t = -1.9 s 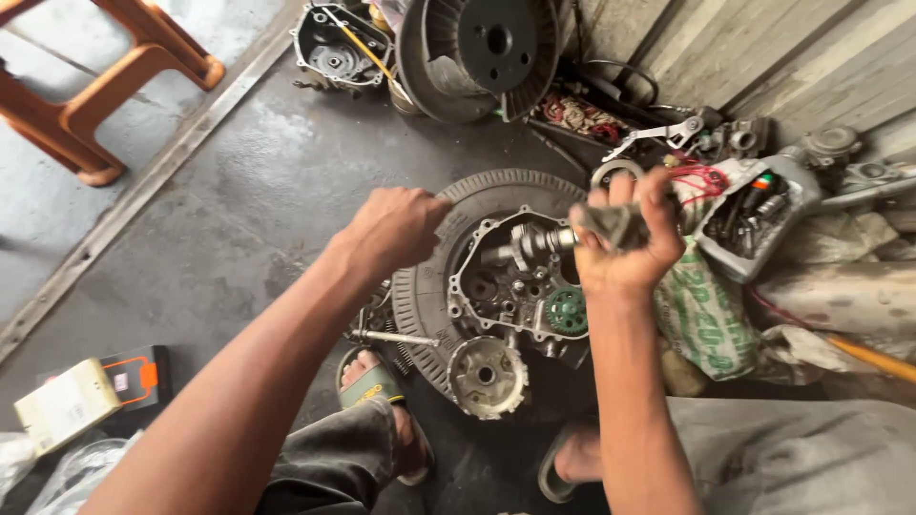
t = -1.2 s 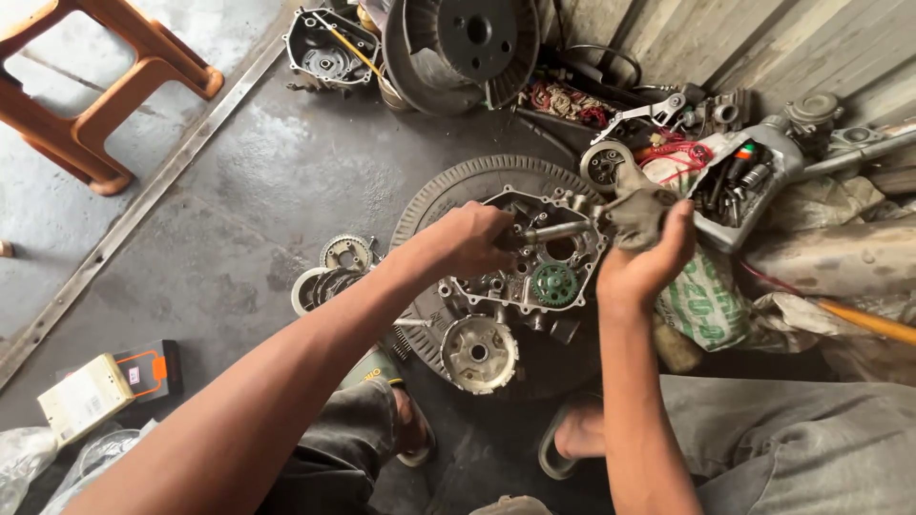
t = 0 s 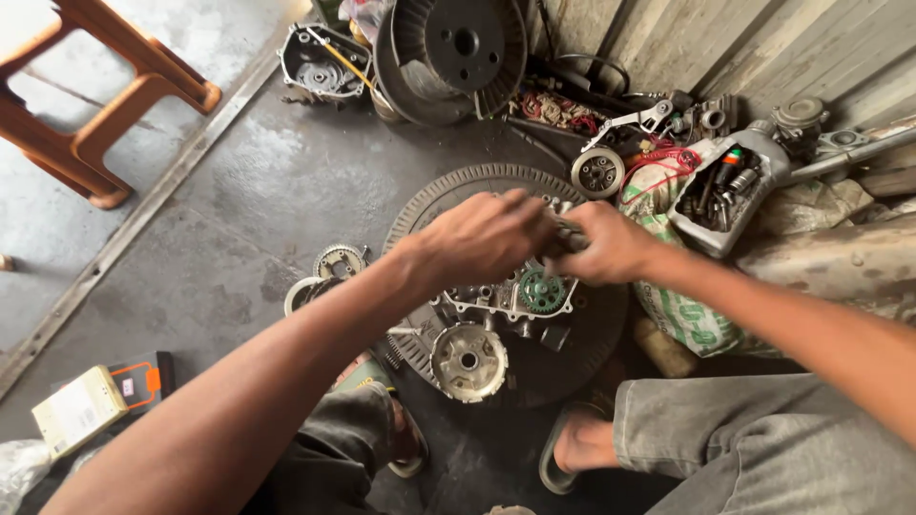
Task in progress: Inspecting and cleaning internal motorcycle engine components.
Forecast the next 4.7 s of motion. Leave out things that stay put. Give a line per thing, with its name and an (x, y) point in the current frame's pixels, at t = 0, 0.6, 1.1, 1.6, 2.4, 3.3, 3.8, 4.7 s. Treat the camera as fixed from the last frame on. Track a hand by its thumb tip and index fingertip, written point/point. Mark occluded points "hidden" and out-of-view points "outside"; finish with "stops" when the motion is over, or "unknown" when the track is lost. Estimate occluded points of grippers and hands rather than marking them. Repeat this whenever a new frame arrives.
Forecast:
dirty olive-grey rag: (564, 237) (563, 193) (505, 279) (526, 290) (564, 221) (531, 328) (519, 315) (505, 295)
steel shaft with gear: (550, 229) (501, 242) (491, 270) (513, 272) (499, 267) hidden hidden (508, 260)
left hand: (530, 244)/(540, 227) (486, 253)/(484, 269) (493, 285)/(488, 291) (488, 292)/(478, 277) (475, 278)/(447, 284) (503, 298)/(506, 284) (524, 293)/(491, 276) (486, 296)/(513, 233)
right hand: (552, 270)/(567, 259) (553, 204)/(555, 193) (512, 295)/(496, 255) (512, 245)/(504, 273) (567, 179)/(588, 177) (543, 314)/(520, 302) (536, 306)/(511, 280) (530, 295)/(519, 280)

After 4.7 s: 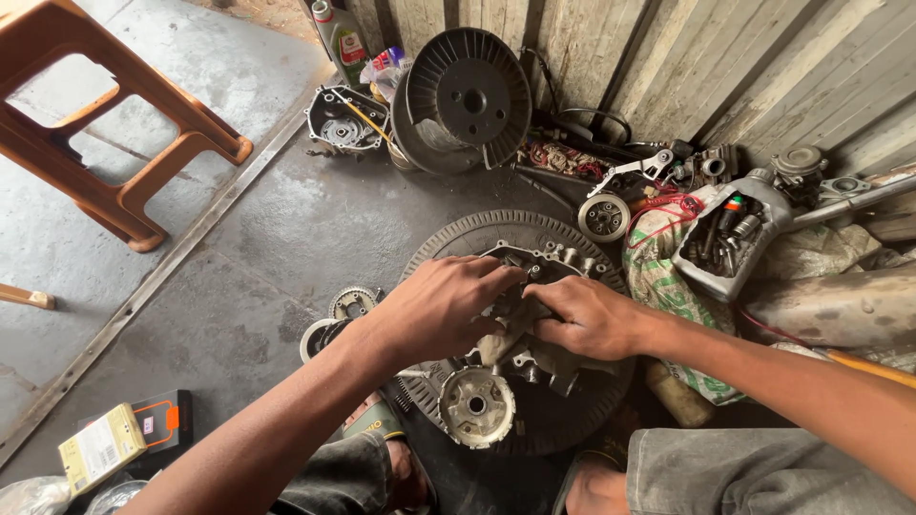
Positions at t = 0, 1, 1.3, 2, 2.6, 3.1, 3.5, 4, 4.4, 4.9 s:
dirty olive-grey rag: (512, 332) (596, 248) (585, 275) (579, 290) (569, 282) (584, 303) (564, 287) (605, 228) (559, 312) (574, 345)
steel shaft with gear: (512, 298) (527, 281) (523, 281) (542, 301) (541, 303) (539, 292) (526, 266) (517, 266) (534, 297) (548, 320)
left hand: (493, 332)/(519, 273) (496, 306)/(519, 233) (499, 306)/(519, 229) (524, 327)/(533, 259) (534, 337)/(550, 242) (528, 324)/(554, 229) (532, 292)/(517, 222) (532, 292)/(525, 251) (528, 327)/(515, 286) (523, 339)/(544, 283)
right hand: (536, 333)/(525, 318) (643, 162)/(634, 176) (625, 229)/(624, 240) (550, 251)/(557, 242) (571, 281)/(556, 268) (552, 292)/(546, 308) (562, 276)/(548, 267) (613, 232)/(591, 230) (584, 301)/(546, 272) (604, 329)/(559, 303)

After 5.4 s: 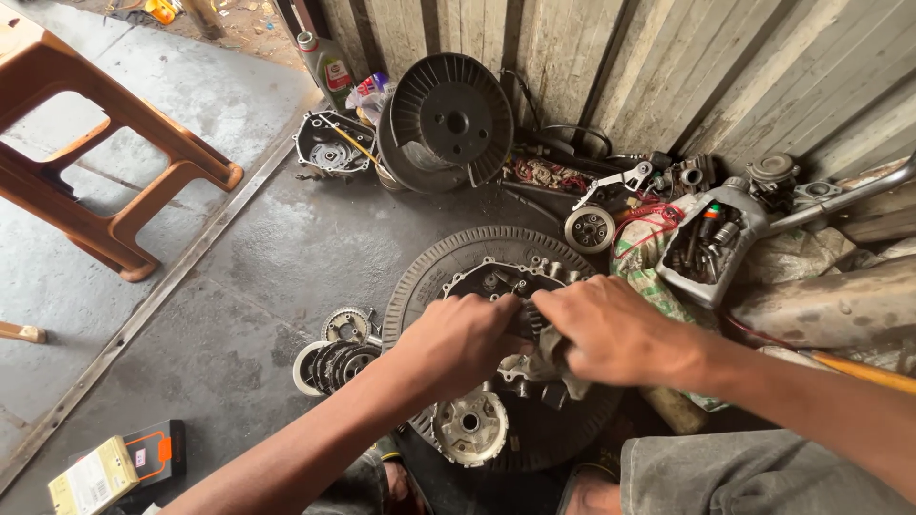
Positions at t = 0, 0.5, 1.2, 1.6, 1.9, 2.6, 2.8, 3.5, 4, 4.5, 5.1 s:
dirty olive-grey rag: (551, 358) (532, 301) (529, 293) (495, 288) (492, 274) (491, 290) (482, 279) (602, 215) (529, 275) (520, 270) (520, 250)
steel shaft with gear: (527, 322) (509, 285) (518, 293) hidden hidden hidden hidden (488, 298) (491, 297) (452, 257) (500, 208)
left hand: (525, 342)/(499, 327) (519, 308)/(511, 293) (512, 312)/(499, 287) (504, 332)/(495, 343) (517, 325)/(517, 310) (490, 329)/(494, 313) (467, 312)/(480, 320) (487, 338)/(500, 287) (495, 339)/(513, 276) (468, 251)/(472, 237) (481, 220)/(483, 190)
right hand: (582, 338)/(569, 324) (578, 303)/(531, 275) (541, 287)/(539, 277) (547, 336)/(548, 343) (536, 313)/(537, 312) (539, 319)/(539, 313) (545, 304)/(549, 300) (665, 189)/(666, 177) (545, 306)/(527, 271) (535, 278)/(533, 265) (486, 257)/(491, 212)

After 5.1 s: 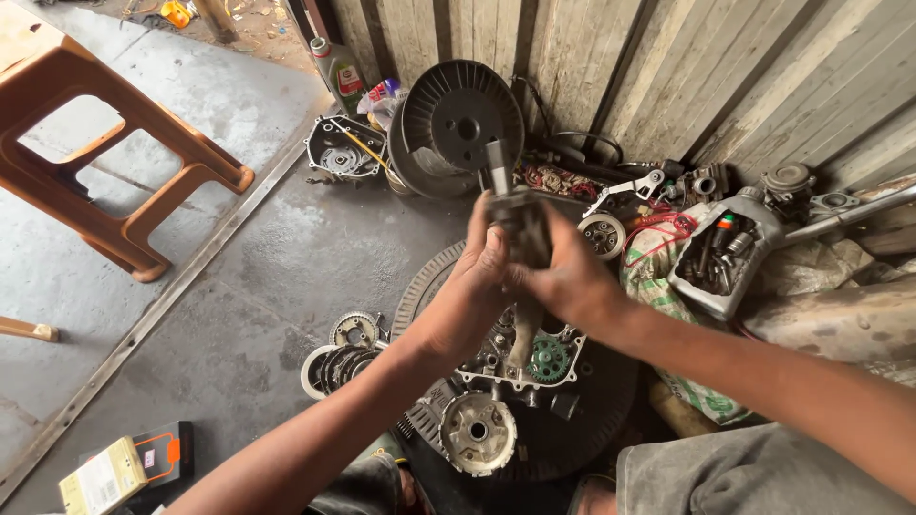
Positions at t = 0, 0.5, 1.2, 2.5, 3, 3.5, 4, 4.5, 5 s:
dirty olive-grey rag: (527, 257) (531, 256) (499, 277) (380, 216) (528, 286) (497, 311) (496, 275) (464, 230) (440, 265)
steel shaft with gear: (507, 215) (552, 228) (515, 264) (513, 325) (487, 283) (506, 283) (527, 283) (507, 269) (501, 227)
left hand: (487, 227)/(490, 196) (495, 233)/(521, 220) (513, 282)/(489, 258) (381, 244)/(374, 221) (504, 286)/(507, 243) (505, 371)/(509, 344) (520, 312)/(509, 276) (472, 277)/(448, 258) (444, 243)/(426, 254)
right hand: (492, 264)/(497, 218) (527, 220)/(521, 213) (533, 243)/(527, 231) (586, 299)/(596, 324) (537, 283)/(539, 310) (527, 353)/(558, 328) (514, 304)/(544, 305) (538, 255)/(573, 293) (544, 223)/(557, 258)

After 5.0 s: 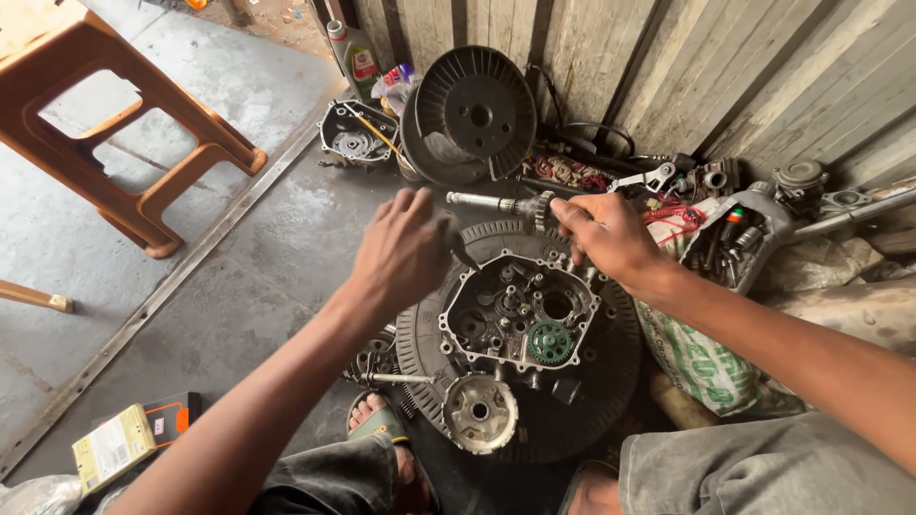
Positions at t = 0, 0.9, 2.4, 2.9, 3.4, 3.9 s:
dirty olive-grey rag: (451, 243) (499, 256) (539, 284) (536, 289) (536, 291) (522, 285)
steel shaft with gear: (512, 207) (473, 194) (401, 311) (416, 327) (424, 340) (419, 363)
left hand: (456, 222)/(437, 233) (481, 198)/(500, 213) (402, 313)/(385, 329) (420, 335)/(404, 345) (431, 350)/(415, 341) (445, 284)/(448, 281)
right hand: (554, 206)/(566, 241) (500, 248)/(484, 241) (535, 280)/(528, 279) (530, 288)/(526, 278) (531, 294)/(526, 276) (518, 274)/(529, 266)

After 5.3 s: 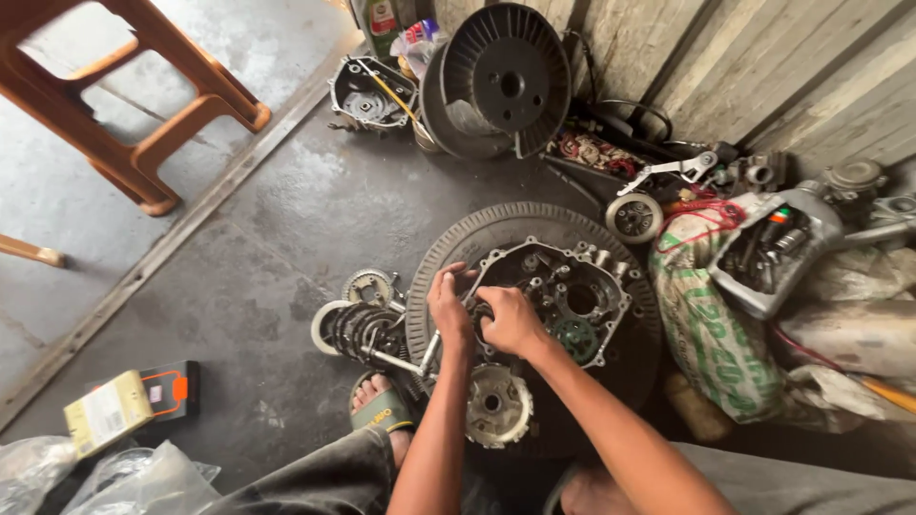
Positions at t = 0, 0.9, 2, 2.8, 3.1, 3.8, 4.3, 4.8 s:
dirty olive-grey rag: (482, 312) (492, 305) (487, 311) (489, 317) (492, 321) (495, 314) (522, 335) (520, 342)
right hand: (488, 312)/(483, 298) (510, 328)/(495, 323) (488, 313)/(482, 302) (509, 320)/(485, 316) (504, 333)/(491, 331) (491, 320)/(479, 312) (533, 336)/(507, 336) (533, 350)/(537, 345)

